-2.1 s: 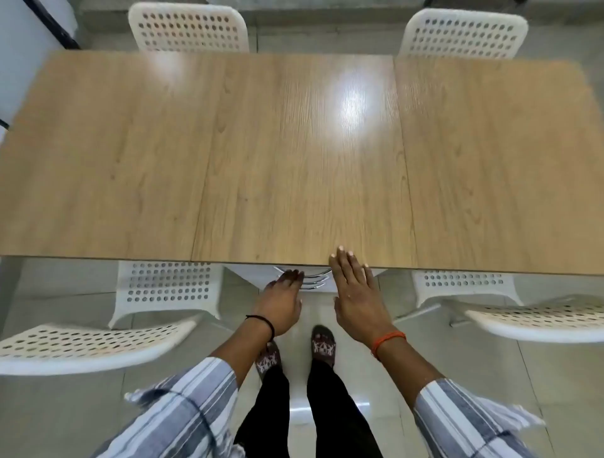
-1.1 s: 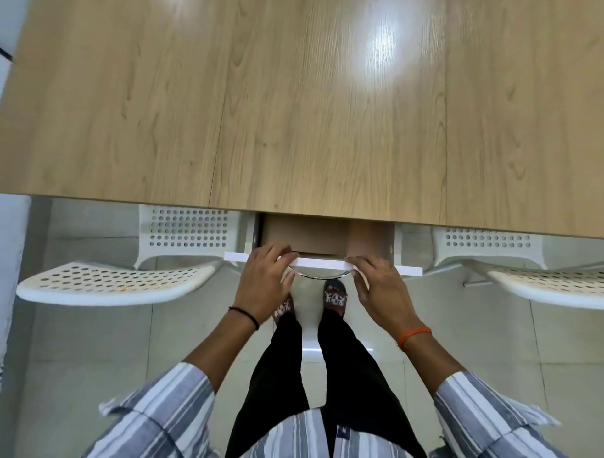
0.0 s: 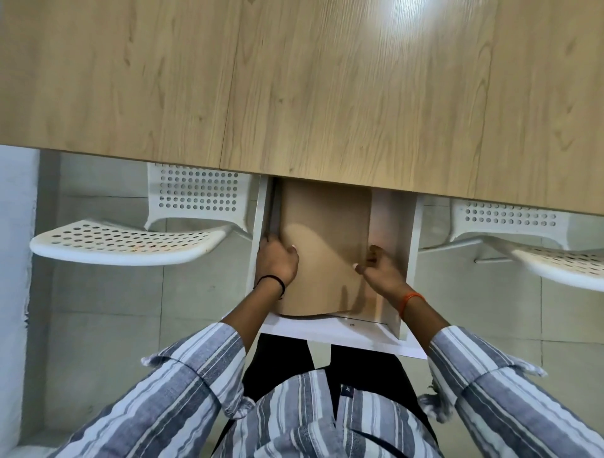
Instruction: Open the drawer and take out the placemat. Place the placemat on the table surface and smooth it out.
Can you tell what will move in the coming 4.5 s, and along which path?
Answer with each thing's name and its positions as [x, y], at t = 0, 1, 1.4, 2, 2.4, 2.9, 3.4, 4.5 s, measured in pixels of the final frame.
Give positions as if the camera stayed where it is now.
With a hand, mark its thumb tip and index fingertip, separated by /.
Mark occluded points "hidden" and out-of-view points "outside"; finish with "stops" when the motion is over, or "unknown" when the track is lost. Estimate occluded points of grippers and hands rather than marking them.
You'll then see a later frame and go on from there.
tan textured placemat: [324, 247] [313, 272] [296, 267] [321, 133] [354, 71] [357, 16] [352, 88] [354, 90]
left hand: [292, 244]/[278, 236] [276, 235]/[275, 232] [245, 228]/[251, 224] [279, 139]/[278, 135] [352, 118]/[354, 131] [233, 46]/[262, 78] [271, 114]/[269, 89] [279, 112]/[266, 100]
right hand: [352, 264]/[365, 248] [356, 255]/[358, 258] [362, 239]/[351, 237] [407, 124]/[406, 115] [412, 114]/[422, 104] [425, 100]/[432, 79] [439, 121]/[430, 118] [406, 116]/[418, 109]

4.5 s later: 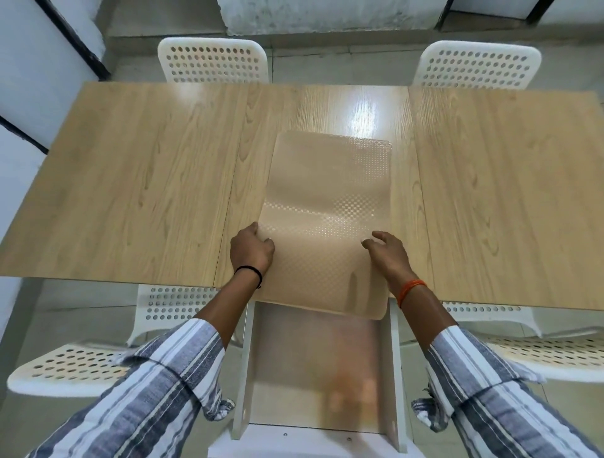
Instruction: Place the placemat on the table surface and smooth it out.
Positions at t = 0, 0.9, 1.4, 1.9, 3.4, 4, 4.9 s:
tan textured placemat: [324, 222] [328, 222] [349, 218] [465, 246] [559, 237] [563, 240] [563, 241]
left hand: [266, 240]/[255, 230] [266, 237]/[264, 228] [283, 227]/[289, 203] [391, 241]/[392, 220] [556, 262]/[542, 240] [569, 279]/[544, 243] [582, 297]/[547, 247]
right hand: [366, 239]/[375, 231] [367, 257]/[395, 238] [421, 237]/[420, 239] [546, 261]/[546, 251] outside outside outside

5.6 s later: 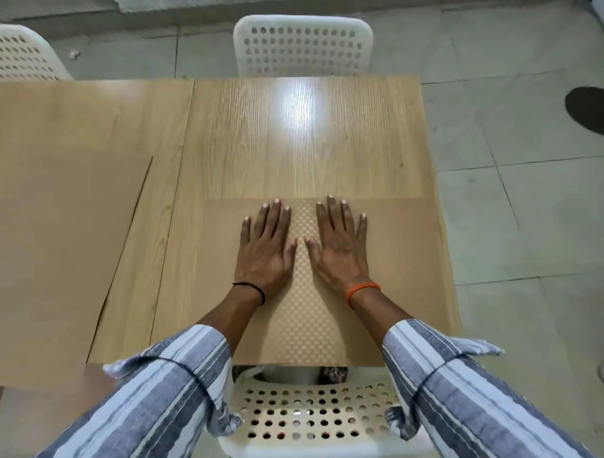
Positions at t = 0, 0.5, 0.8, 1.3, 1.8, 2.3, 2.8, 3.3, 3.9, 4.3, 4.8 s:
left hand: [291, 240]/[283, 207] [291, 239]/[283, 207] [291, 241]/[284, 207] [312, 266]/[294, 232] [325, 315]/[310, 275] [236, 292]/[226, 256] [236, 290]/[209, 254] [236, 290]/[210, 254] [237, 293]/[219, 254] [193, 298]/[199, 293] outside
right hand: [311, 237]/[322, 204] [391, 219]/[412, 190] [389, 276]/[415, 243] [394, 310]/[418, 277] [399, 322]/[384, 279] [361, 308]/[366, 274] [229, 237]/[229, 205] [303, 256]/[309, 223] [374, 299]/[386, 267] [288, 306]/[284, 288] [59, 358]/[84, 317]

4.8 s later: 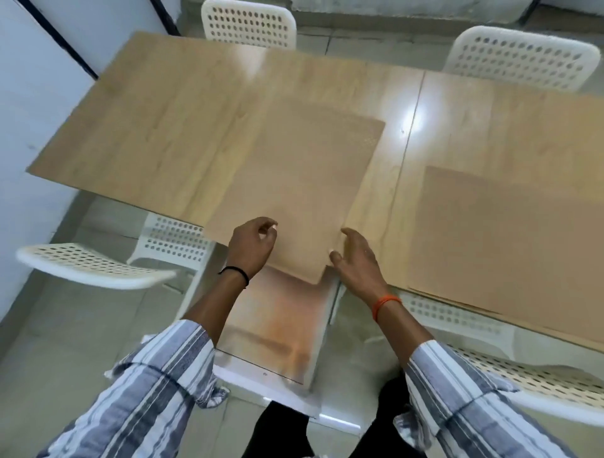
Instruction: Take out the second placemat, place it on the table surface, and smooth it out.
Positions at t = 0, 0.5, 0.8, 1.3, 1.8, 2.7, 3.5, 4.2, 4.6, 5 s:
tan textured placemat: [297, 184] [298, 187] [298, 185] [298, 185] [295, 186] [292, 189] [235, 185] [100, 176] [101, 172] [132, 166]
left hand: [272, 229]/[277, 227] [231, 210]/[222, 209] [226, 203]/[219, 202] [230, 203]/[220, 196] [227, 200]/[218, 192] [226, 190]/[223, 194] [136, 212]/[140, 175] [11, 215]/[16, 192] [50, 219]/[63, 214] [65, 217]/[74, 224]
right hand: [333, 251]/[345, 229] [317, 245]/[341, 231] [322, 247]/[339, 234] [317, 248]/[338, 221] [314, 236]/[333, 222] [329, 222]/[334, 211] [273, 227]/[272, 194] [115, 185]/[122, 167] [116, 196]/[128, 198] [135, 205]/[161, 190]

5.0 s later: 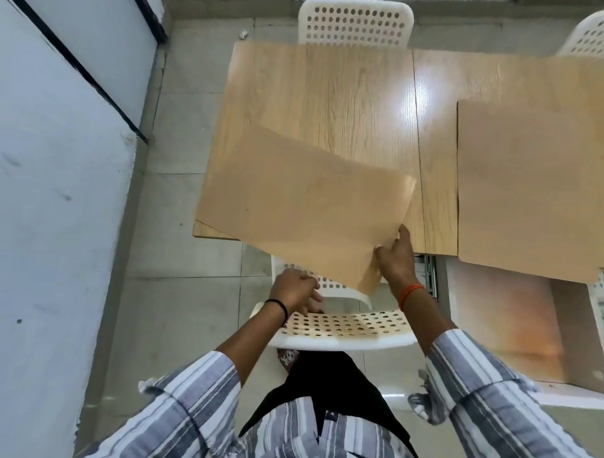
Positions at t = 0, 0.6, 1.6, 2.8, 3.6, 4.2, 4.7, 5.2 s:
tan textured placemat: [307, 203] [302, 198] [303, 184] [296, 182] stops
left hand: [311, 281]/[318, 287] [287, 253]/[289, 215] [291, 244]/[290, 203] [257, 163]/[257, 148] [261, 155]/[260, 130] [261, 154]/[260, 132] [324, 217]/[322, 192] [242, 197]/[236, 172]
right hand: [380, 248]/[394, 225] [326, 250]/[335, 207] [321, 240]/[326, 209] [292, 179]/[296, 167] [346, 142]/[361, 124] [346, 213]/[368, 193] [349, 212]/[362, 192] [344, 213]/[349, 193]

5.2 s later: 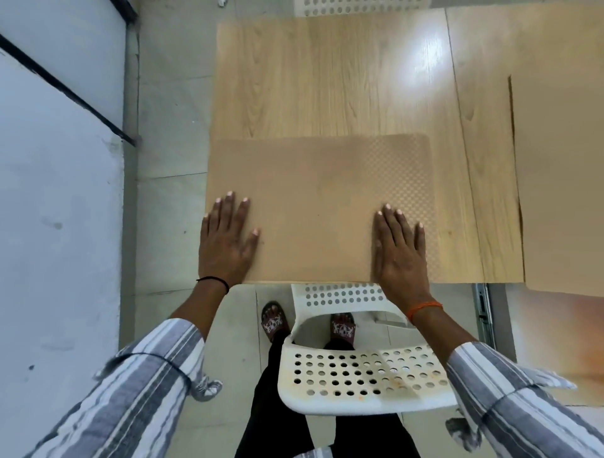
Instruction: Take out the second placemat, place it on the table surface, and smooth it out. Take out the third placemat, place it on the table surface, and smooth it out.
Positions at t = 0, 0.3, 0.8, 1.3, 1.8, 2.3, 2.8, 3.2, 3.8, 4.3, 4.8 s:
tan textured placemat: [563, 184] [563, 184] [563, 184] [563, 184] [563, 184] [563, 184] [570, 187] [582, 181] [573, 187] [575, 178] [563, 182]
left hand: [253, 231]/[242, 200] [252, 231]/[233, 200] [252, 227]/[229, 200] [252, 227]/[232, 198] [377, 231]/[383, 232] [530, 280]/[529, 284] [548, 279]/[543, 281] [553, 264]/[548, 263] [541, 264]/[554, 263] [554, 260]/[537, 251] [568, 234]/[542, 232]
right hand: [381, 242]/[383, 215] [324, 214]/[333, 187] [223, 176]/[211, 153] [262, 180]/[261, 158] [446, 237]/[441, 224] [571, 300]/[562, 295] [591, 293]/[580, 292] [584, 286]/[598, 292] [603, 287]/[592, 286] outside outside

